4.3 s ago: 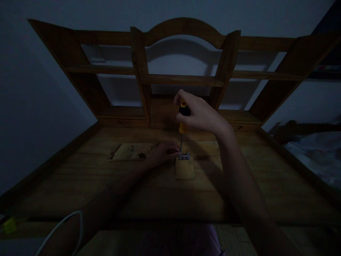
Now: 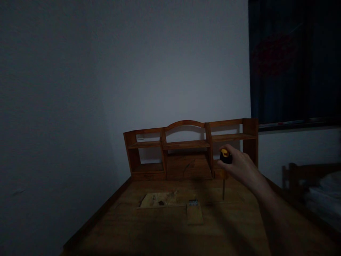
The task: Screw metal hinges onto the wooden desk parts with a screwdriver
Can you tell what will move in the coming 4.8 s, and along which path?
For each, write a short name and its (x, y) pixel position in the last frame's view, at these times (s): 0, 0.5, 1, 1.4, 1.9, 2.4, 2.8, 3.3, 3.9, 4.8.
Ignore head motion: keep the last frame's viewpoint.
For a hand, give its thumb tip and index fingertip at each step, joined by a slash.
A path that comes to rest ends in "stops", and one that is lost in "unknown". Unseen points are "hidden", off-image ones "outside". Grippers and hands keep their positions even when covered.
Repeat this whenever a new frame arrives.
yellow and black screwdriver: (224, 171) (215, 164) (208, 162) (196, 172) (196, 174) stops
right hand: (220, 160)/(221, 155) (211, 151)/(215, 147) (204, 153)/(208, 152) (190, 164)/(196, 161) (191, 165)/(197, 163) (190, 167)/(196, 164) (190, 166)/(196, 163) (191, 165)/(196, 163) (191, 167)/(194, 165) (190, 168)/(191, 166)

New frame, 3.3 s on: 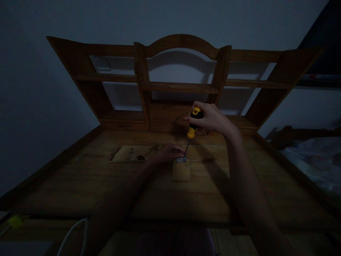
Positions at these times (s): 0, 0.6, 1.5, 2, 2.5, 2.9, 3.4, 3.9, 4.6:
right hand: (187, 119)/(194, 116) (185, 121)/(191, 118) (185, 123)/(186, 119) (184, 123)/(183, 119) (183, 122)/(181, 116) (184, 125)/(180, 116) (183, 125)/(179, 116) (186, 123)/(182, 117) (186, 124)/(183, 118)

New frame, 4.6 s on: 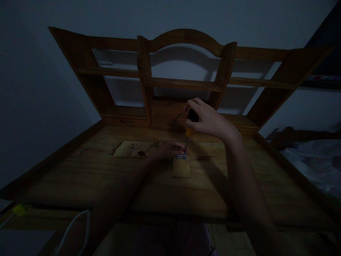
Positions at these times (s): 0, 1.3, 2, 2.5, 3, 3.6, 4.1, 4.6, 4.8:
right hand: (188, 121)/(185, 115) (189, 120)/(183, 111) (185, 120)/(183, 111) (188, 120)/(182, 109) (181, 119)/(187, 115) (185, 119)/(185, 112) stops

